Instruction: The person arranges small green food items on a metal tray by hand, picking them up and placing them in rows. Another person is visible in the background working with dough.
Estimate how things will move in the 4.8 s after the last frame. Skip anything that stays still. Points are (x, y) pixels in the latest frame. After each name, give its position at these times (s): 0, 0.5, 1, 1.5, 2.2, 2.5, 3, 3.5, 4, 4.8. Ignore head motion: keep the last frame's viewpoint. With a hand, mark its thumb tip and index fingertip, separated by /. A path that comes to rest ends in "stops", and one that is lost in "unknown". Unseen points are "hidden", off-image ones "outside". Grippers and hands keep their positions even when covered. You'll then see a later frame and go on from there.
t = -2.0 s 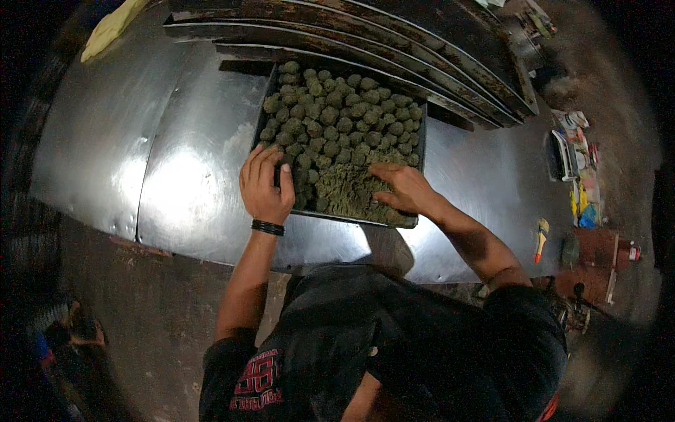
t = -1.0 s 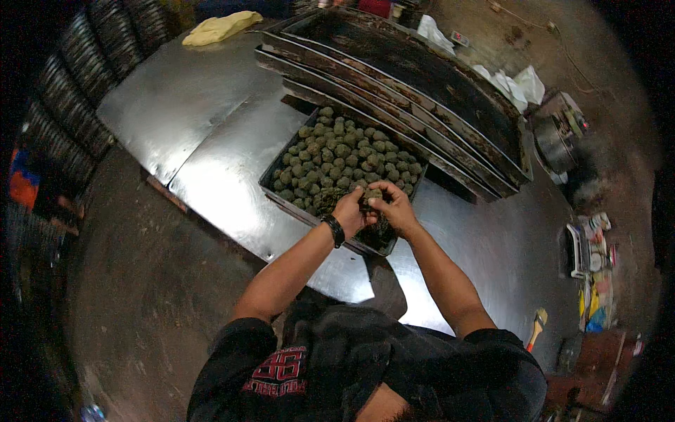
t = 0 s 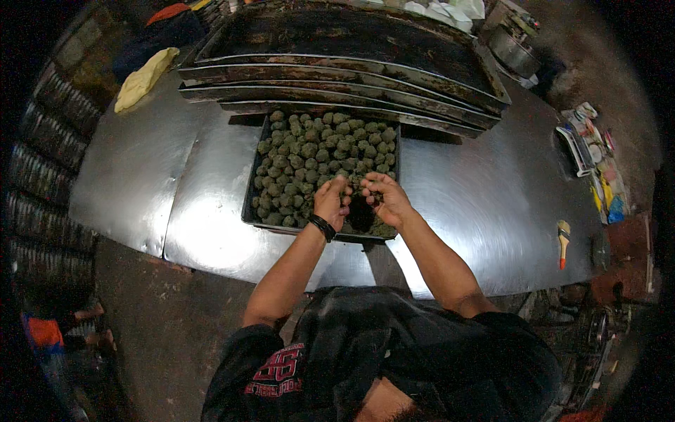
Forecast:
green filling ball: (376, 196) (372, 190) (381, 192) (386, 193) (394, 196) hidden hidden hidden hidden hidden
green filling ball: (343, 198) (347, 203) (342, 201) (350, 200) (362, 198) hidden hidden hidden hidden hidden
left hand: (338, 172)/(342, 185) (339, 179)/(347, 187) (331, 176)/(342, 189) (332, 170)/(344, 186) (348, 174)/(356, 189) (334, 184)/(349, 200) (311, 170)/(321, 194) (280, 149)/(287, 167) (278, 120)/(288, 137) (260, 149)/(268, 144)
right hand: (372, 177)/(370, 178) (372, 167)/(367, 177) (380, 168)/(376, 180) (384, 172)/(380, 193) (395, 170)/(387, 184) (382, 178)/(376, 191) (361, 165)/(361, 187) (341, 148)/(337, 170) (335, 141)/(335, 160) (364, 180)/(364, 177)

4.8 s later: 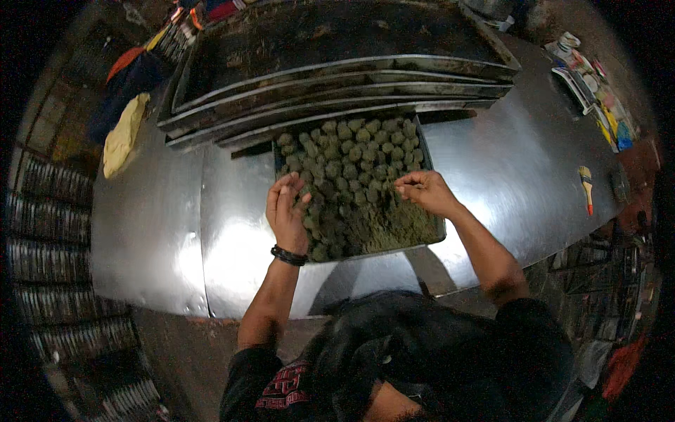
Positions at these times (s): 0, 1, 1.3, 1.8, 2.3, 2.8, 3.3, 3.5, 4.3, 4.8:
green filling ball: hidden hidden hidden (389, 187) (395, 196) (402, 204) (402, 196) (416, 204) hidden hidden
left hand: (284, 184)/(289, 175) (313, 230)/(304, 217) (313, 222)/(305, 213) (379, 182)/(379, 178) (371, 185)/(373, 193) (366, 200)/(370, 205) (387, 187)/(393, 205) (399, 198)/(398, 205) (366, 195)/(382, 208) (372, 191)/(380, 203)
right hand: (400, 185)/(398, 181) (386, 232)/(380, 230) (382, 220)/(377, 210) (398, 185)/(390, 173) (383, 198)/(378, 185) (390, 201)/(388, 198) (400, 183)/(413, 201) (408, 203)/(415, 201) (388, 188)/(401, 194) (397, 198)/(388, 194)

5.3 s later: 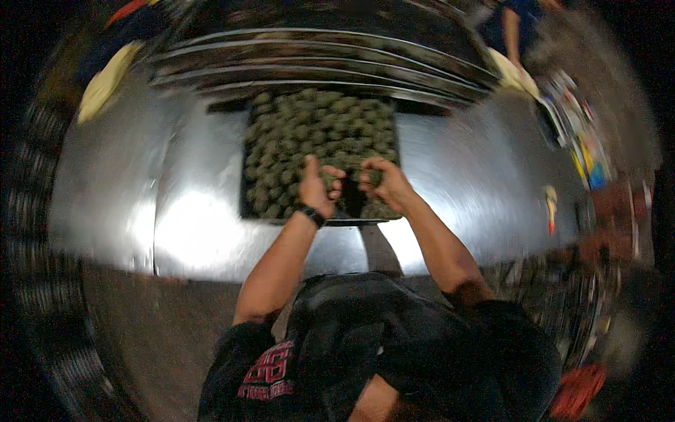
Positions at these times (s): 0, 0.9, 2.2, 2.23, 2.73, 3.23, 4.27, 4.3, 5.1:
green filling ball: (374, 177) hidden (408, 184) (418, 183) (465, 213) (404, 208) (407, 182) (407, 182) hidden
left hand: (307, 155)/(330, 170) (320, 166)/(321, 183) (335, 167)/(332, 187) (329, 168)/(328, 188) (340, 170)/(332, 187) (358, 178)/(348, 195) (358, 171)/(348, 191) (360, 172)/(351, 191) (364, 178)/(367, 193)
right hand: (370, 158)/(366, 168) (355, 155)/(358, 179) (410, 162)/(403, 173) (418, 163)/(411, 174) (465, 199)/(462, 207) (406, 185)/(400, 196) (402, 158)/(400, 172) (393, 155)/(393, 167) (357, 136)/(357, 124)

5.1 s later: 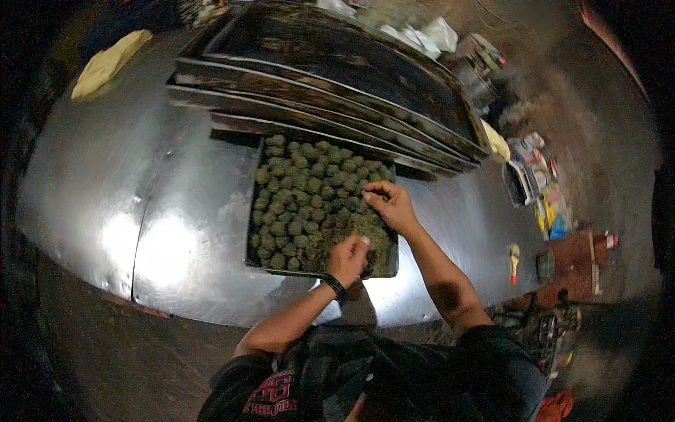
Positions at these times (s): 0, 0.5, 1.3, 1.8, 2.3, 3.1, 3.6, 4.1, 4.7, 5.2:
green filling ball: hidden (360, 224) (375, 230) (376, 232) (377, 233) (379, 234) (393, 233) (401, 231) (376, 156) hidden
left hand: (366, 239)/(365, 252) (351, 223)/(357, 219) (340, 244)/(337, 241) (345, 248)/(337, 246) (345, 255)/(329, 229) (354, 268)/(346, 244) (349, 258)/(334, 240) (342, 258)/(320, 243) (359, 282)/(349, 259) (357, 278)/(344, 255)
right hand: (365, 198)/(365, 186) (374, 234)/(368, 217) (373, 214)/(371, 222) (375, 224)/(370, 225) (374, 208)/(373, 221) (385, 216)/(375, 221) (404, 219)/(396, 225) (417, 213)/(407, 223) (399, 155)/(391, 154) (380, 238)/(376, 223)

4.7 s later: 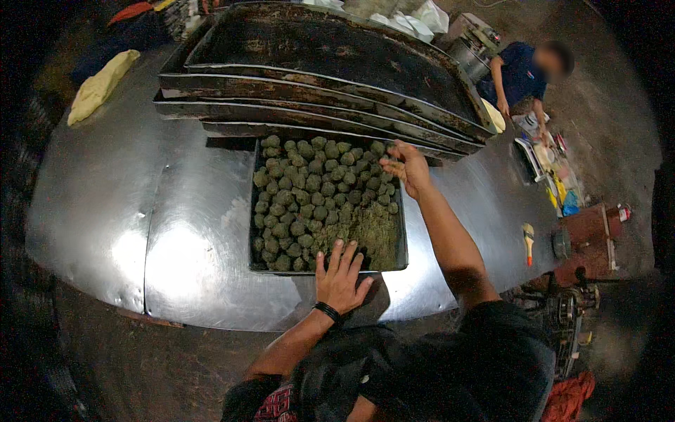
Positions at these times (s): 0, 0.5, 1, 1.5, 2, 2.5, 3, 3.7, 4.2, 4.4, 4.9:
left hand: (370, 280)/(358, 257) (367, 276)/(352, 253) (368, 269)/(342, 252) (358, 274)/(339, 253) (349, 283)/(339, 264) (354, 269)/(334, 254) (353, 268)/(327, 255) (352, 264)/(330, 252) (354, 269)/(332, 253) (353, 270)/(334, 252) (346, 212)/(348, 213)
right hand: (401, 146)/(393, 145) (388, 233)/(384, 218) (375, 248)/(373, 243) (381, 245)/(367, 235) (391, 259)/(376, 250) (383, 237)/(370, 224) (382, 256)/(352, 263) (370, 245)/(346, 229) (348, 258)/(342, 245) (362, 256)/(356, 243) (361, 225)/(354, 214)

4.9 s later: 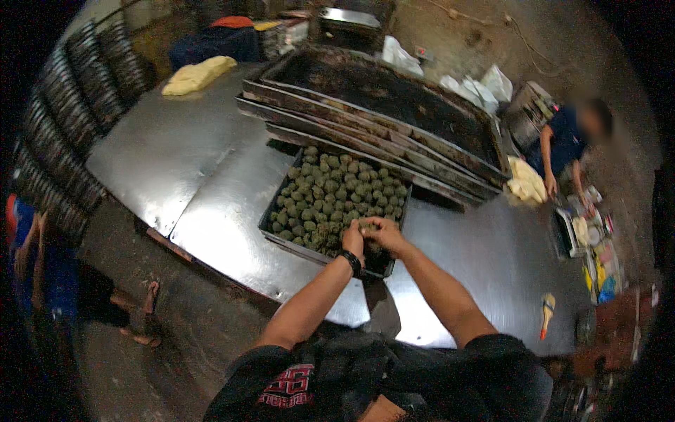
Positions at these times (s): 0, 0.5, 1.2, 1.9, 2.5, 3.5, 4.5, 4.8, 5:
green filling ball: (367, 229) (358, 228) (366, 236) hidden hidden hidden (379, 233) (382, 234) (376, 234)
left hand: (354, 220)/(360, 226) (355, 230)/(345, 228) (357, 230)/(345, 236) (373, 245)/(362, 249) (363, 243)/(351, 245) (351, 236)/(339, 244) (375, 246)/(366, 250) (373, 246)/(363, 250) (366, 243)/(355, 247)
right hand: (362, 232)/(360, 224) (361, 233)/(357, 227) (366, 239)/(367, 230) (367, 230)/(383, 238) (368, 238)/(365, 229) (355, 217)/(362, 228) (380, 214)/(377, 221) (381, 213)/(377, 226) (378, 207)/(374, 223)

